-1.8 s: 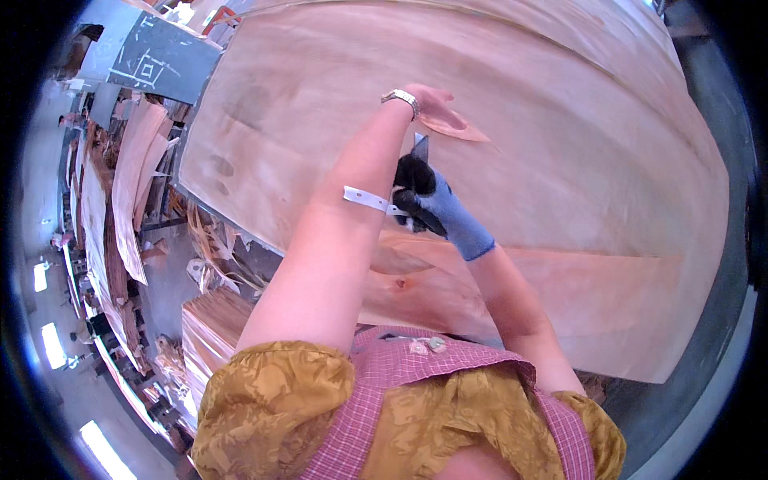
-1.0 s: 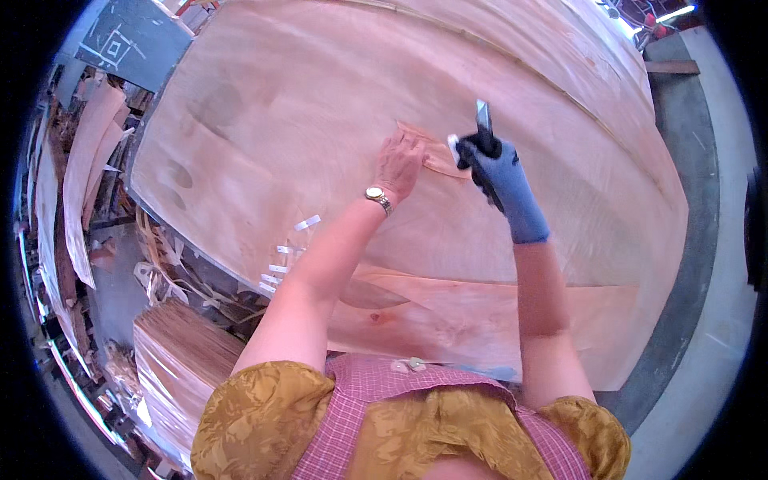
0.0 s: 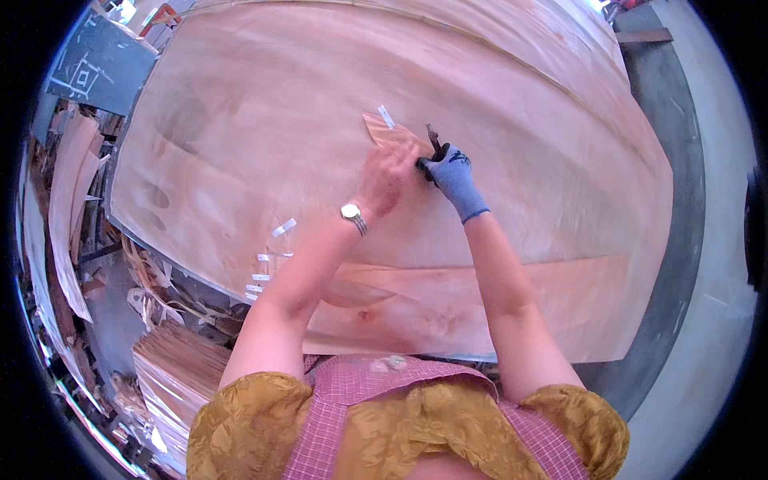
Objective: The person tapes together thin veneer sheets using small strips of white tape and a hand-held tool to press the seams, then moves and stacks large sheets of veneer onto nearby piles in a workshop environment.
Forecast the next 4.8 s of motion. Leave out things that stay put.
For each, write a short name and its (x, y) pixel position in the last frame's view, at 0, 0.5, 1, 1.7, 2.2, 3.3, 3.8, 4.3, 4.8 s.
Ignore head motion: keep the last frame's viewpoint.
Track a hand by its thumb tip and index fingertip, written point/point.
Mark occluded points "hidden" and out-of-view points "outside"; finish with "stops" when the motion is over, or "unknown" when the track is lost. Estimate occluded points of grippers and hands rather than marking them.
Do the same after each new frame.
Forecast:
small hand knife: (434, 142) (460, 175) (511, 252) (545, 314) (575, 344) (520, 344) (401, 320) (476, 305) (519, 348)
long veneer strip with a knot: (462, 302) (462, 302) (509, 308) (496, 336) (529, 320) (518, 346) (502, 369) stops
white tape strip: hidden hidden (370, 345) (349, 353) (417, 346) (401, 348) (411, 364) (414, 355) (442, 362)
left hand: (399, 159)/(404, 136) (410, 179)/(416, 156) (382, 295)/(362, 290) (354, 316)/(354, 312) (436, 317)/(430, 318) (410, 324)/(392, 329) (420, 332)/(384, 331) (423, 328)/(406, 319) (460, 335)/(454, 320)
right hand: (419, 158)/(434, 160) (435, 187)/(435, 190) (518, 313)/(528, 298) (554, 318)/(555, 308) (579, 346)/(581, 339) (524, 347)/(525, 343) (416, 317)/(406, 311) (484, 310)/(485, 301) (520, 355)/(525, 344)

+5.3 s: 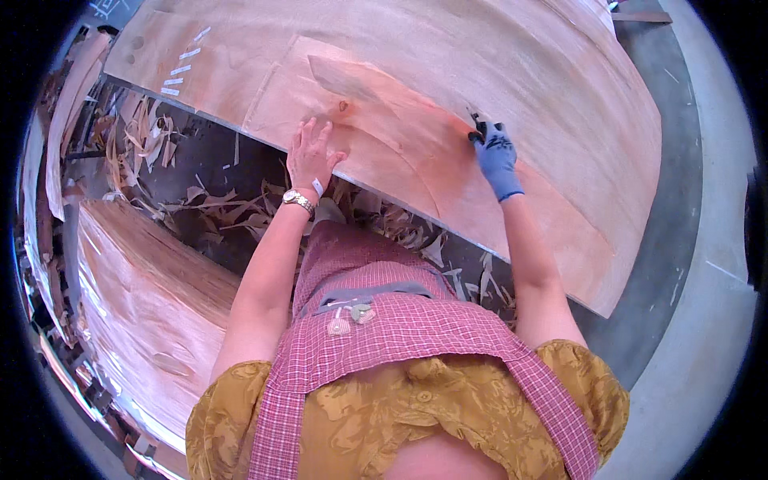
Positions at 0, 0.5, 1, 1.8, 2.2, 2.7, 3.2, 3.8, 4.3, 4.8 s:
small hand knife: (478, 122) (548, 90) (349, 149) (335, 112) (341, 107) (425, 155) (447, 152) (426, 165) (446, 144) (469, 190)
long veneer strip with a knot: (468, 150) (544, 102) (550, 116) stops
white tape strip: (318, 186) (320, 186) (315, 165) (309, 124) (356, 145) (414, 175) (423, 175) stops
curved veneer offcut: (378, 168) (378, 168) (378, 168) (378, 168) (378, 168) (378, 168) (378, 168) (378, 168) (369, 153) (335, 216)
left hand: (339, 155)/(328, 120) (345, 150)/(329, 140) (332, 134)/(329, 134) (317, 148)/(300, 123) (323, 149)/(313, 119) (337, 153)/(311, 120) (334, 148)/(309, 118) (324, 177)/(317, 174) (364, 196)/(360, 162) (338, 225)/(342, 212)
right hand: (474, 132)/(482, 122) (529, 98)/(533, 92) (329, 174)/(328, 175) (317, 125)/(319, 132) (344, 125)/(354, 125) (420, 172)/(426, 168) (430, 174)/(449, 166) (418, 185)/(428, 179) (437, 171)/(437, 166) (472, 194)/(483, 179)

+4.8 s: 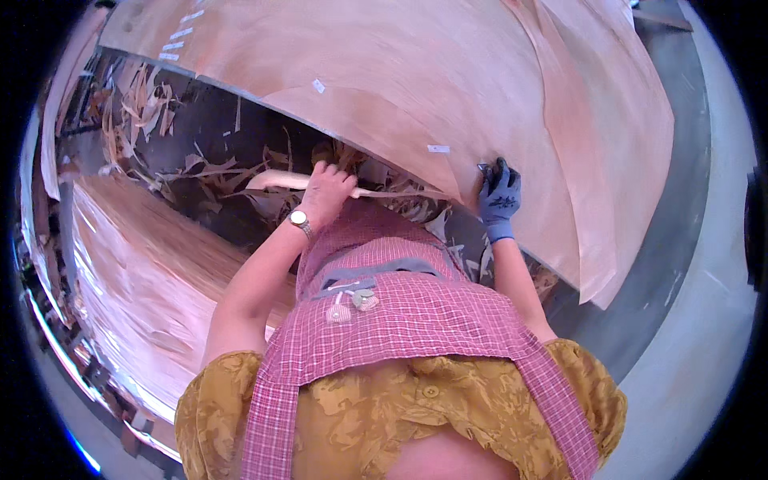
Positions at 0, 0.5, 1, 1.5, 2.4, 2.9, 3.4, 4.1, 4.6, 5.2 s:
small hand knife: (485, 169) (481, 173) (522, 162) (563, 147) outside outside outside hidden (115, 51) (114, 50)
long veneer strip with a knot: (576, 132) (576, 132) (576, 132) (548, 92) hidden hidden hidden hidden hidden outside
large veneer sheet: (432, 72) (432, 72) (432, 72) (432, 72) (432, 72) (432, 72) (432, 72) (432, 72) (432, 72) outside
curved veneer offcut: (342, 187) (434, 195) hidden hidden hidden hidden hidden hidden hidden hidden
left hand: (347, 198)/(352, 184) (448, 205)/(447, 202) (349, 180)/(330, 182) (300, 198)/(291, 201) (160, 155)/(165, 153) (105, 121)/(111, 119) (89, 51)/(93, 46) unknown
right hand: (487, 174)/(501, 159) (485, 177)/(498, 162) (522, 158)/(541, 149) (560, 150)/(565, 143) outside outside unknown

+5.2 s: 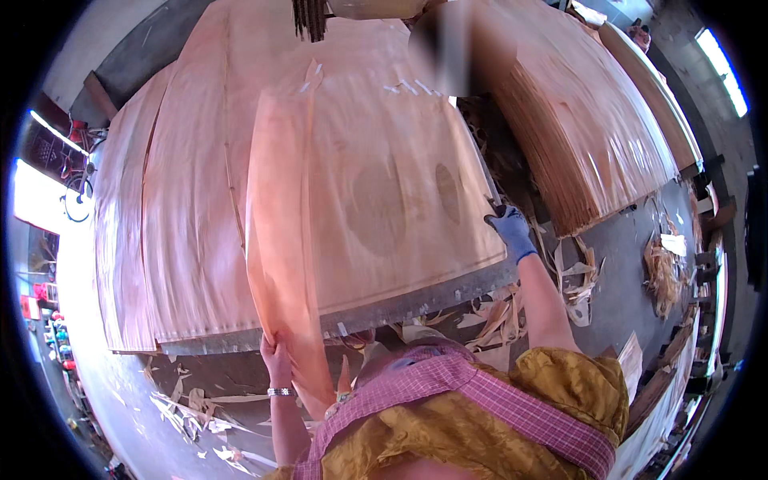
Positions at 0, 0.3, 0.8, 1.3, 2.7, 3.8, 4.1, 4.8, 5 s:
small hand knife: (494, 208) (504, 188) (318, 183) (215, 214) (383, 264) (346, 338) (368, 332) (358, 290) (350, 290)
long veneer strip with a knot: (282, 240) (287, 252) (354, 285) (364, 310) (342, 344) (269, 429) (292, 404) stops
large veneer sheet: (366, 156) (366, 152) (356, 147) (285, 155) (293, 211) (290, 209) (300, 198) (260, 190) (260, 186)
long thin bamboo stick: (230, 180) (230, 180) (230, 180) (230, 180) hidden (313, 333) (337, 323) (334, 350) (330, 354)
left hand: (284, 333)/(284, 329) (292, 340)/(293, 340) (336, 336)/(333, 333) (341, 351)/(338, 342) (316, 370)/(318, 364) (241, 451)/(233, 450) (263, 333)/(255, 321) (219, 293)/(223, 294) (224, 295)/(227, 295)
right hand: (487, 219)/(501, 213) (483, 195)/(486, 188) (317, 206)/(328, 196) (217, 237)/(225, 231) (373, 273)/(375, 274) (332, 342)/(340, 338) (356, 342)/(363, 338) (343, 292)/(343, 296) (335, 294)/(340, 297)

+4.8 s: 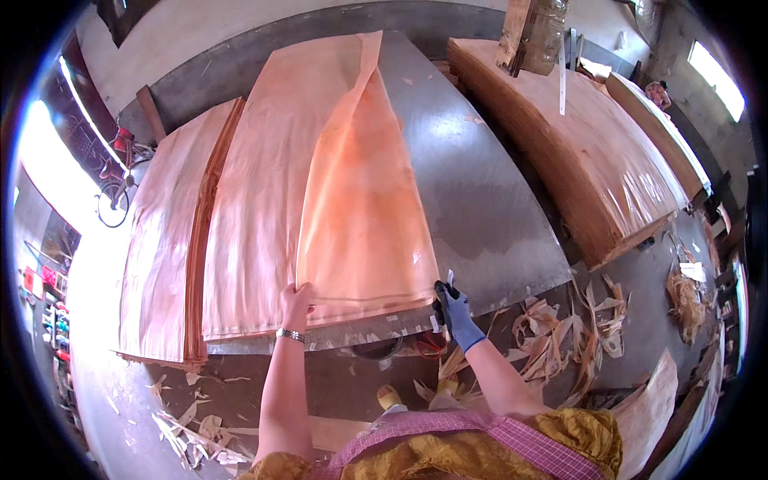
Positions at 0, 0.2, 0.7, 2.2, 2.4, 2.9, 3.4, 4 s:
small hand knife: (451, 283) (445, 283) (439, 284) (594, 235) (608, 253) (625, 233) (624, 226) (609, 238)
large veneer sheet: (364, 198) (363, 196) (354, 196) (474, 170) (483, 170) (510, 170) (509, 165) (485, 171)
left hand: (310, 284)/(311, 289) (312, 289)/(312, 292) (319, 299)/(318, 302) (423, 288)/(424, 294) (422, 308)/(424, 314) (462, 300)/(466, 304) (475, 289)/(477, 294) (524, 262)/(513, 247)
right hand: (439, 285)/(436, 291) (432, 285)/(434, 291) (426, 287)/(427, 294) (589, 239)/(587, 244) (601, 252)/(599, 259) (621, 236)/(619, 243) (620, 228)/(618, 234) (609, 239)/(603, 245)

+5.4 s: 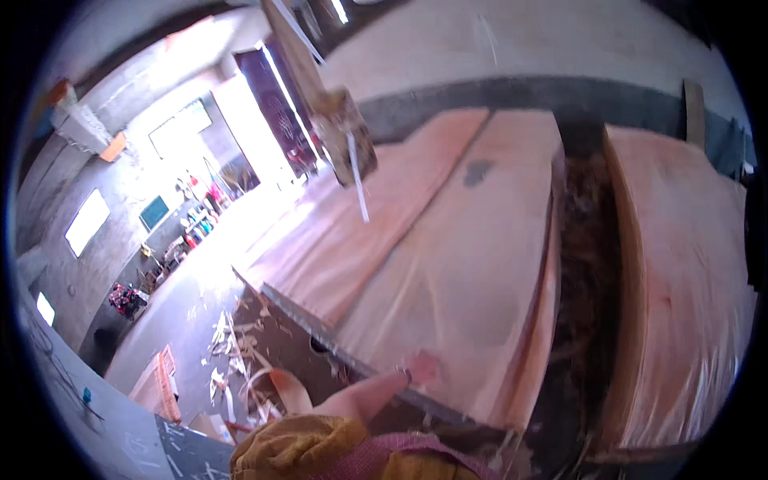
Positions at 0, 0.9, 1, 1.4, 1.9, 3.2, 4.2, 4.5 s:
large veneer sheet: (468, 276) (434, 272) stops
long thin bamboo stick: hidden (560, 283) (559, 292) (566, 293) (595, 293) (565, 267) (573, 285) (530, 323)
hanging wooden tape dispenser: (344, 138) (344, 138) (344, 138) (345, 146) (319, 151) (282, 212) (249, 224) (249, 224)
left hand: (435, 372)/(436, 359) (323, 67)/(269, 71) (317, 46)/(270, 61) (304, 52)/(293, 57) (269, 40)/(266, 48) (207, 95)/(209, 102) (234, 274)/(250, 268) (347, 363)/(352, 367)
right hand: (518, 412)/(515, 423) (516, 319)/(515, 333) (514, 316)/(513, 330) (509, 309)/(508, 323) (508, 303)/(508, 317) (490, 317)/(491, 329) (537, 439)/(534, 446) (525, 384)/(524, 392)

